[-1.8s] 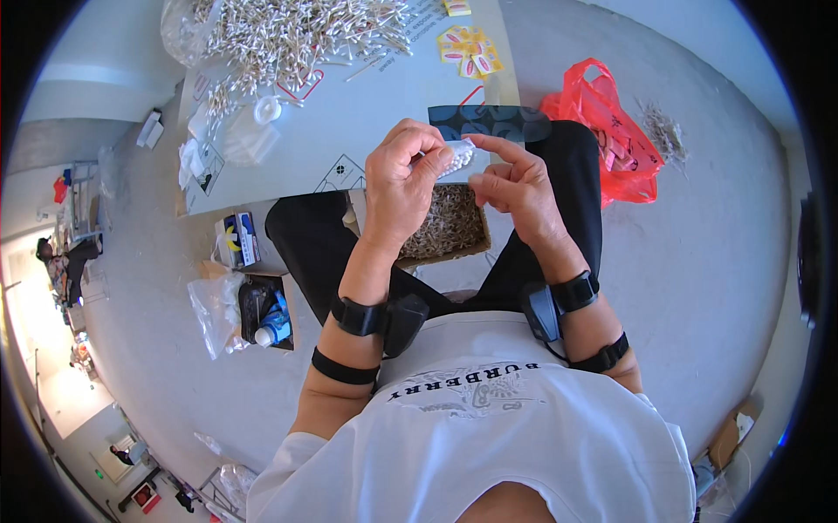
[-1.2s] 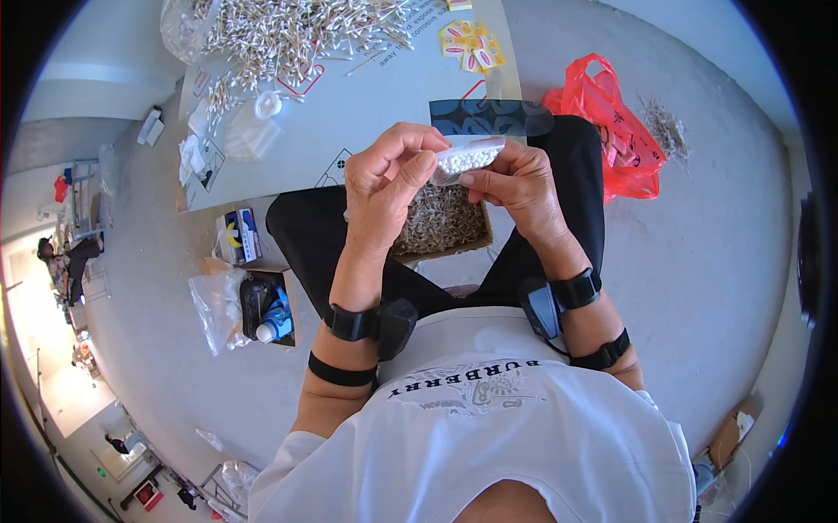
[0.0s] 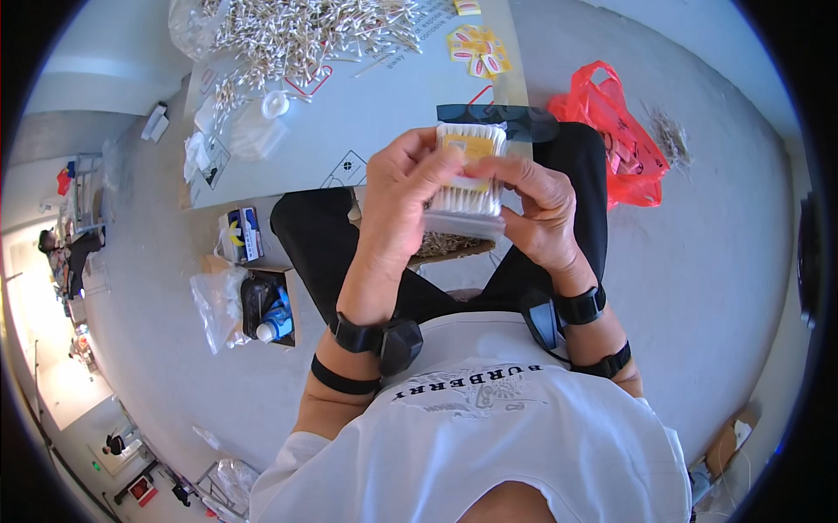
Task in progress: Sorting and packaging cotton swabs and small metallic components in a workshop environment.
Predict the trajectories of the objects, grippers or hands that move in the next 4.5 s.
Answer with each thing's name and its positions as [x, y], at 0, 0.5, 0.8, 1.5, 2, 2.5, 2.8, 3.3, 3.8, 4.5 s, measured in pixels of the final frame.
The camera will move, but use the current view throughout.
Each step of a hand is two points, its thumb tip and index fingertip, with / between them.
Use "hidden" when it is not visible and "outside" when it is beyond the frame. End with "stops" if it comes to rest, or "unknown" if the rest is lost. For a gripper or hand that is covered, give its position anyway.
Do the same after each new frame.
clear bag packed with cotton swabs: [467, 173] [476, 165] [467, 176] [452, 164] [451, 164] [443, 160] [441, 162] [433, 164] [439, 161] [441, 166]
left hand: [449, 150]/[448, 134] [479, 188]/[463, 149] [496, 197]/[482, 159] [482, 185]/[471, 157] [473, 183]/[470, 159] [454, 169]/[455, 152] [454, 171]/[455, 155] [453, 176]/[450, 159] [455, 178]/[451, 153] [452, 184]/[457, 156]
right hand: [492, 205]/[475, 169] [478, 189]/[483, 157] [479, 192]/[478, 160] [472, 176]/[466, 149] [471, 172]/[466, 148] [449, 170]/[442, 145] [453, 166]/[445, 144] [456, 169]/[444, 147] [452, 167]/[446, 147] [446, 167]/[443, 147]

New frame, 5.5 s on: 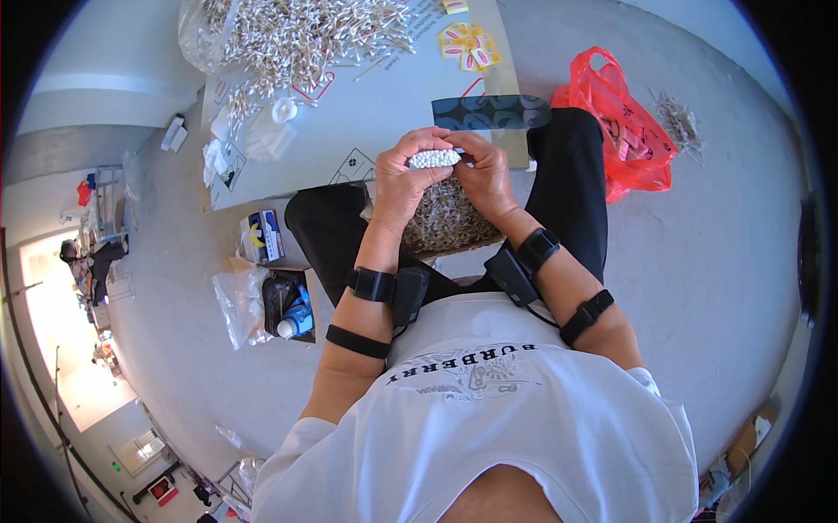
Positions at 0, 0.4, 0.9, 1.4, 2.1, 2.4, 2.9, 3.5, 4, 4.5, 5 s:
clear bag packed with cotton swabs: [435, 158] [437, 158] [443, 162] [439, 154] [640, 121] hidden hidden hidden hidden hidden hidden
small empty clear zip bag: hidden hidden hidden hidden hidden hidden [293, 139] [276, 152] [413, 178] [465, 130] [468, 119]
left hand: [451, 172]/[450, 148] [451, 170]/[450, 148] [455, 171]/[454, 150] [451, 164]/[446, 142] [421, 153]/[425, 153] [396, 137]/[400, 141] [285, 143]/[279, 144] [285, 150]/[282, 149] [288, 111]/[289, 112] [285, 107]/[284, 111] [465, 125]/[464, 133]
right hand: [452, 158]/[440, 139] [450, 158]/[439, 139] [444, 165]/[436, 139] [440, 170]/[434, 154] [603, 114]/[593, 109] [540, 138]/[532, 134] [494, 157]/[490, 157] [396, 151]/[395, 157] [410, 157]/[404, 160] [455, 130]/[451, 124] [483, 116]/[484, 107]

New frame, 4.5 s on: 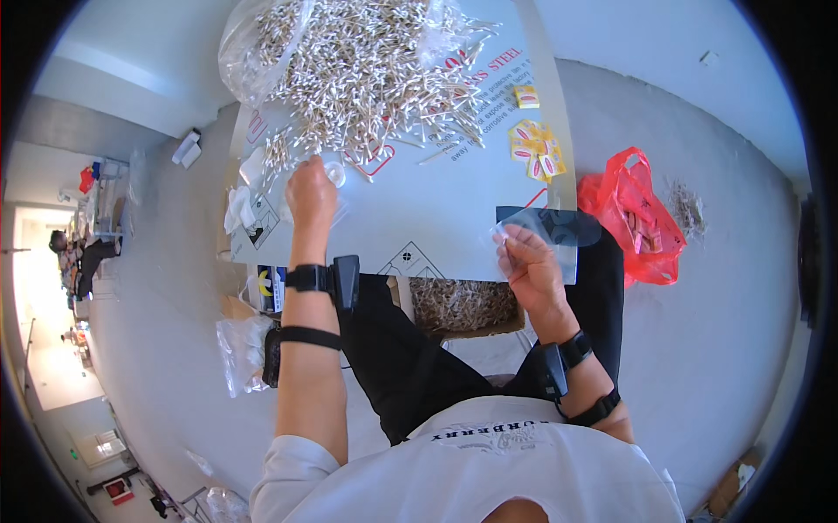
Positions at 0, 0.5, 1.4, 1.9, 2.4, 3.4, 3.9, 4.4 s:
small empty clear zip bag: [519, 238] [526, 229] [565, 254] [569, 258] [565, 256] [604, 196] [587, 215] [585, 223]
left hand: [328, 172]/[326, 175] [524, 237]/[521, 244] [570, 269]/[561, 267] [562, 252]/[560, 256] [564, 252]/[560, 260] [582, 195]/[579, 191] [577, 206]/[577, 201] [573, 202]/[568, 206]
right hand: [509, 237]/[505, 229] [539, 227]/[538, 216] [569, 256]/[566, 264] [570, 254]/[568, 262] [572, 245]/[565, 256] [600, 229]/[591, 231] [587, 225]/[582, 225] [571, 234]/[568, 237]

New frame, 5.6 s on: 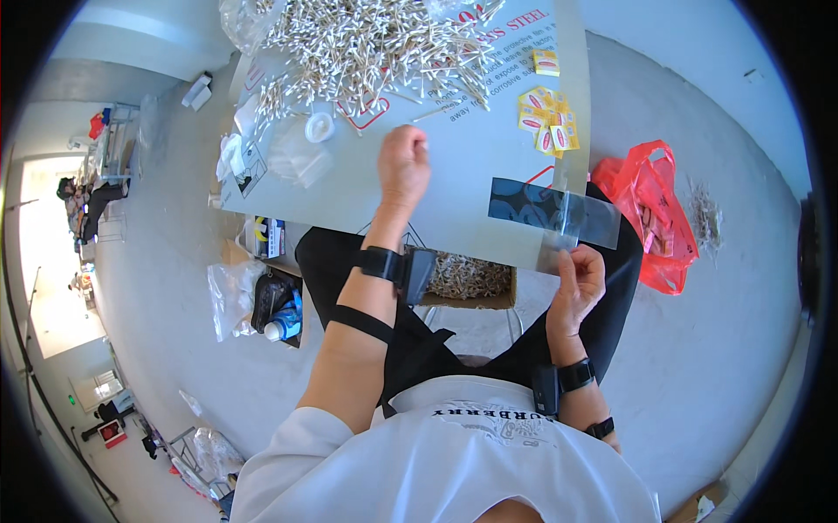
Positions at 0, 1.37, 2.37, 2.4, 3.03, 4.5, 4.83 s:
left hand: [430, 142]/[427, 137] [436, 98]/[437, 72] [428, 136]/[424, 116] [424, 137]/[420, 117] [420, 163]/[413, 142] [452, 100]/[456, 85] [413, 77]/[418, 64]
right hand: [564, 251]/[569, 259] [492, 169]/[504, 174] [487, 148]/[489, 147] [487, 153]/[490, 152] [481, 161]/[486, 137] [481, 172]/[483, 165] [477, 172]/[480, 166]

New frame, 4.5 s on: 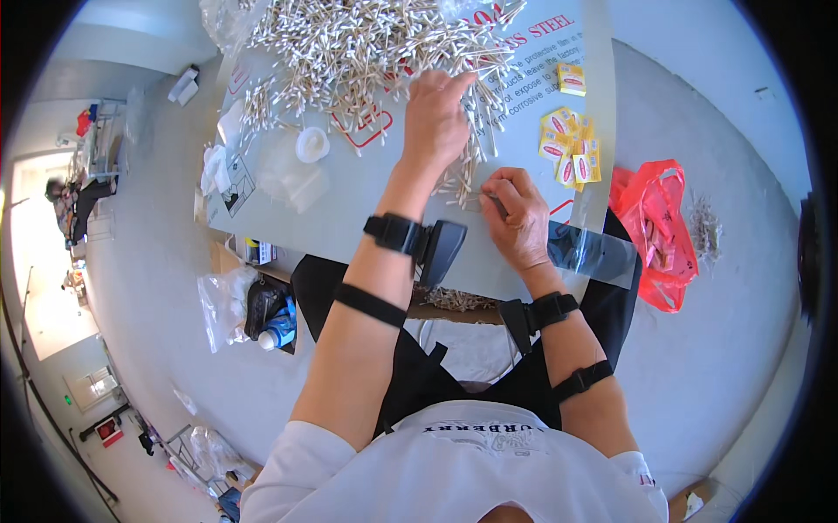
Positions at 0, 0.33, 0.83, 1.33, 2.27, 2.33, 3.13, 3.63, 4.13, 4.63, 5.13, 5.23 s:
small bunch of loose cotton swabs: [461, 177] [461, 177] [461, 177] [461, 177] [461, 177] [461, 177] [461, 177] [461, 177] [461, 177] [461, 177] [446, 163] [449, 167]
left hand: [457, 112]/[463, 94] [413, 83]/[419, 68] [419, 91]/[408, 86] [428, 139]/[423, 133] [452, 65]/[458, 60] [435, 63]/[438, 59] [419, 101]/[408, 105] [397, 79]/[396, 83] [377, 142]/[374, 142] [385, 119]/[373, 120] [444, 123]/[431, 119] [453, 133]/[439, 128]

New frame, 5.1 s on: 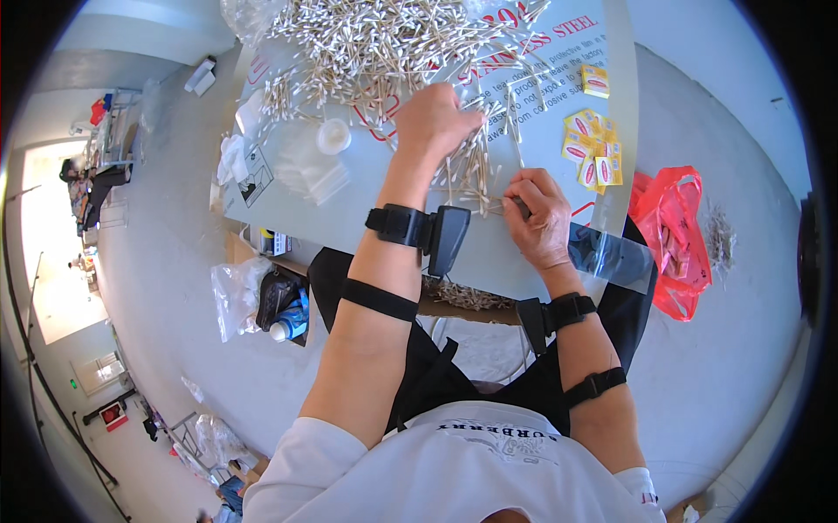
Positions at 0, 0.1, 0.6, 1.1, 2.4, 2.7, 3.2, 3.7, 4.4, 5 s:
small bunch of loose cotton swabs: [471, 160] [474, 164] [473, 138] stops
left hand: [468, 119]/[454, 115] [477, 130]/[462, 124] [449, 112]/[436, 109] [504, 66]/[513, 59] [442, 63]/[423, 53] [442, 59]/[428, 65] [402, 109]/[396, 107] [443, 112]/[437, 111] [426, 76]/[423, 69] [435, 45]/[430, 46]

